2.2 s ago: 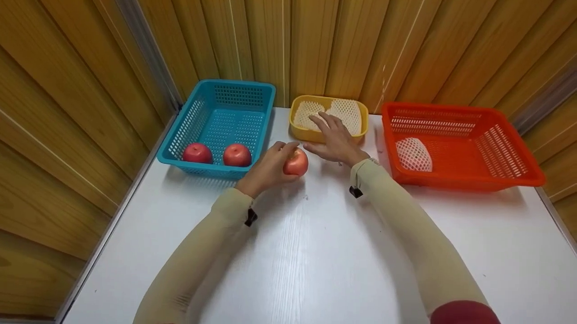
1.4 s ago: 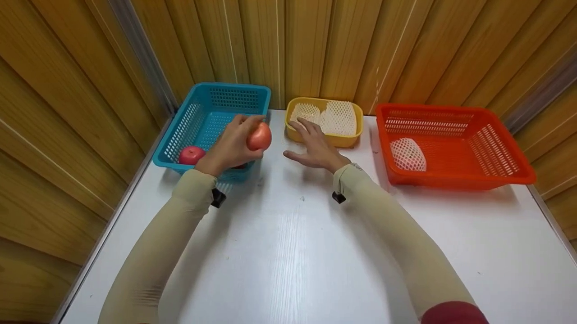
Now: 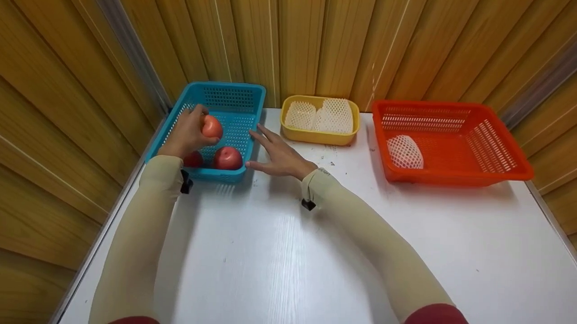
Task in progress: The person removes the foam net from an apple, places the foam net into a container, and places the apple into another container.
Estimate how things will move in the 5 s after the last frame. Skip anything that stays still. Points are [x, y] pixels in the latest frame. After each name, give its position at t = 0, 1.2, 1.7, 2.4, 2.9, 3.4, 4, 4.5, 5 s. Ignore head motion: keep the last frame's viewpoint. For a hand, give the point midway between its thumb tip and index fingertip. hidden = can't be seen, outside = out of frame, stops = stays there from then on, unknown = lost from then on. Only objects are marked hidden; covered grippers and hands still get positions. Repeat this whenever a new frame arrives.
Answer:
orange-red apple: [210, 129] [222, 128] [232, 133] [237, 137] [237, 138] [237, 139] [236, 139] [236, 139] hidden
left hand: [218, 130] [227, 130] [238, 135] [243, 138] [244, 134] [243, 134] [241, 121] [256, 98] [282, 99]

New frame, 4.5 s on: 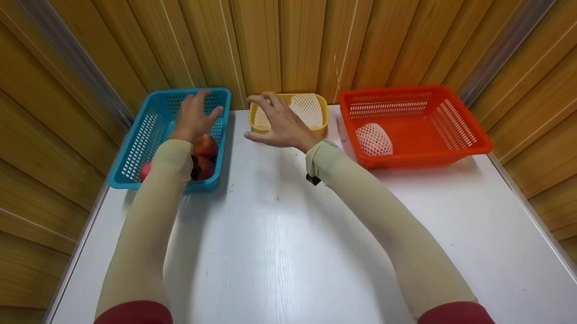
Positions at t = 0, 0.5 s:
left hand: [221, 102] [247, 101]
right hand: [251, 121] [279, 99]

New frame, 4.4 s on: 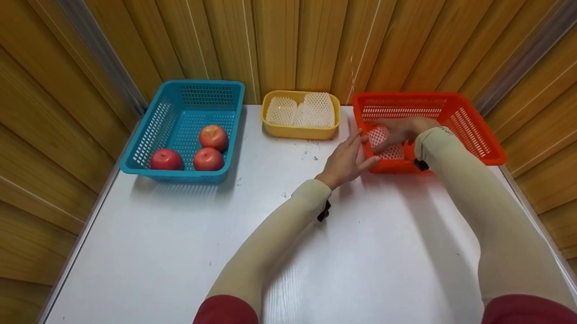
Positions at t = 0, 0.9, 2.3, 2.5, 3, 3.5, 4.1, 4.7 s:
red apple: [386, 144] [386, 143] [391, 134] [392, 133] [394, 126] [392, 123] stops
white foam net: [385, 142] [384, 142] [390, 133] [390, 132] [391, 124] [390, 121] stops
left hand: [378, 150] [379, 150] [379, 151] [379, 151] [376, 149] [362, 145] [348, 143] [315, 140]
right hand: [376, 139] [379, 143] [385, 125] [386, 123] [389, 117] [388, 116] [392, 114] [394, 113]

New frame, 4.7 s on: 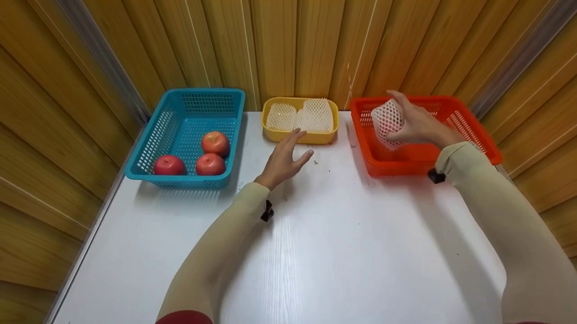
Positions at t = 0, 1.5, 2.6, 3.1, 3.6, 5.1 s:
red apple: [390, 124] [365, 120] [333, 126] [320, 130] [311, 135] [294, 154]
white foam net: [389, 122] [363, 119] [330, 124] [317, 128] [309, 132] [291, 151]
left hand: [315, 144] [276, 150] [273, 152] stops
right hand: [390, 117] [363, 117] [331, 124] [318, 130] [310, 134] [293, 152]

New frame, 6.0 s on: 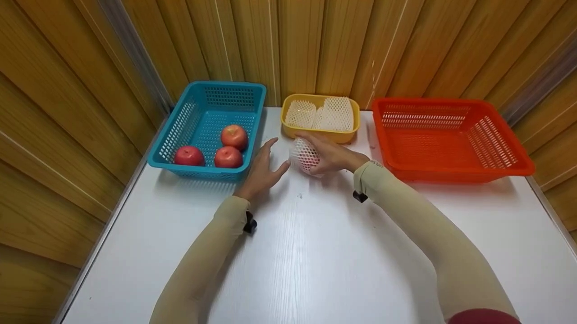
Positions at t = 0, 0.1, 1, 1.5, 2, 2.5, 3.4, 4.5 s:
red apple: [307, 157] [308, 157] [311, 158] [316, 159] stops
white foam net: [305, 156] [306, 155] [308, 155] [312, 156] [312, 156] [314, 158] [323, 157] [324, 160]
left hand: [288, 152] [288, 152] [288, 151] [288, 149] [296, 144] [305, 148] [321, 159] [323, 161]
right hand: [306, 155] [307, 156] [311, 155] [316, 153] [323, 155] [329, 159] [337, 166] [339, 167]

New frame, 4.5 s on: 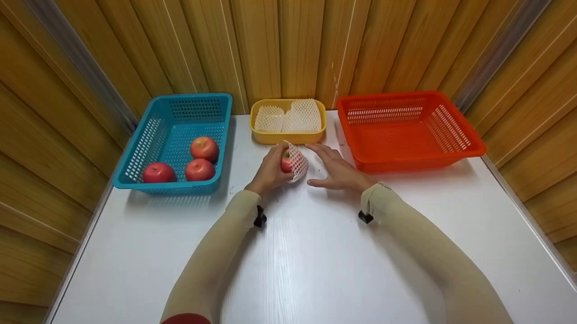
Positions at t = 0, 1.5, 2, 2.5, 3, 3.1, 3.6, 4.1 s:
red apple: [292, 163] [270, 166] [269, 166] [263, 168] [255, 169] [254, 169] [251, 177] [253, 178]
white foam net: [297, 162] [279, 166] [276, 166] [275, 165] [276, 163] [276, 162] [277, 153] [278, 143]
left hand: [296, 163] [275, 167] [274, 169] [271, 168] [265, 169] [263, 170] [257, 177] [260, 181]
right hand: [312, 166] [291, 167] [292, 168] [295, 164] [296, 157] [295, 158] [298, 146] [295, 137]

